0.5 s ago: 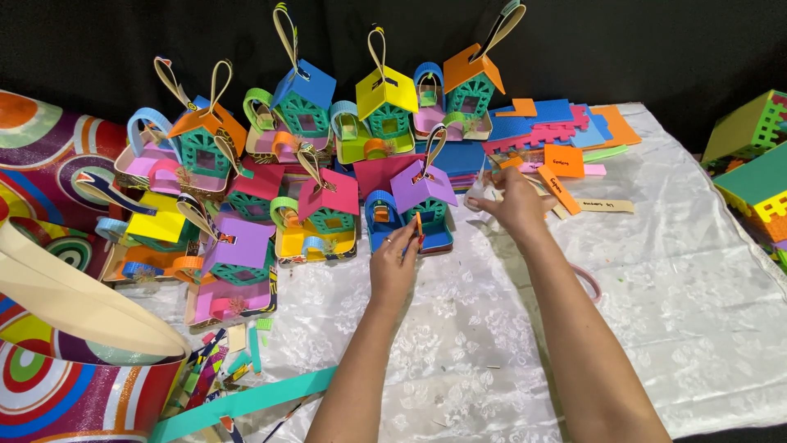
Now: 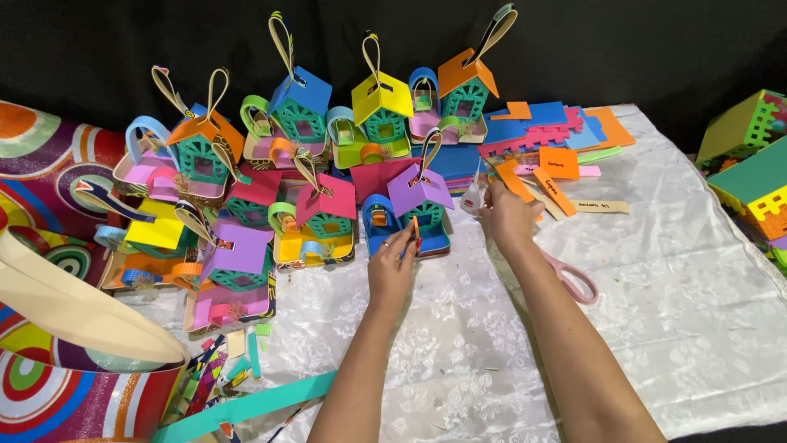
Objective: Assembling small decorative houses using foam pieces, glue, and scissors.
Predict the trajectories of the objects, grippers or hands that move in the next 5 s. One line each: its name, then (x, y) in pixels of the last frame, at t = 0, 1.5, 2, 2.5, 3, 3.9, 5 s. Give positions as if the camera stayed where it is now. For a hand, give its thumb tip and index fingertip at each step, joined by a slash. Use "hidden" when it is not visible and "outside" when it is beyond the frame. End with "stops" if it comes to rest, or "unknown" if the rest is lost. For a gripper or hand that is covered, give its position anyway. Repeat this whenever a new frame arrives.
small orange foam strip: (416, 228) (407, 223) (401, 230) (397, 237) (401, 240) hidden hidden
left hand: (411, 245)/(411, 222) (364, 247)/(364, 238) (367, 250)/(366, 240) (369, 250)/(369, 239) (387, 264)/(383, 262) (379, 266)/(396, 262) (383, 264)/(396, 261)
right hand: (482, 212)/(488, 204) (411, 239)/(411, 222) (413, 246)/(402, 228) (418, 245)/(403, 239) (425, 243)/(409, 238) (414, 250)/(407, 253) (415, 248)/(404, 253)

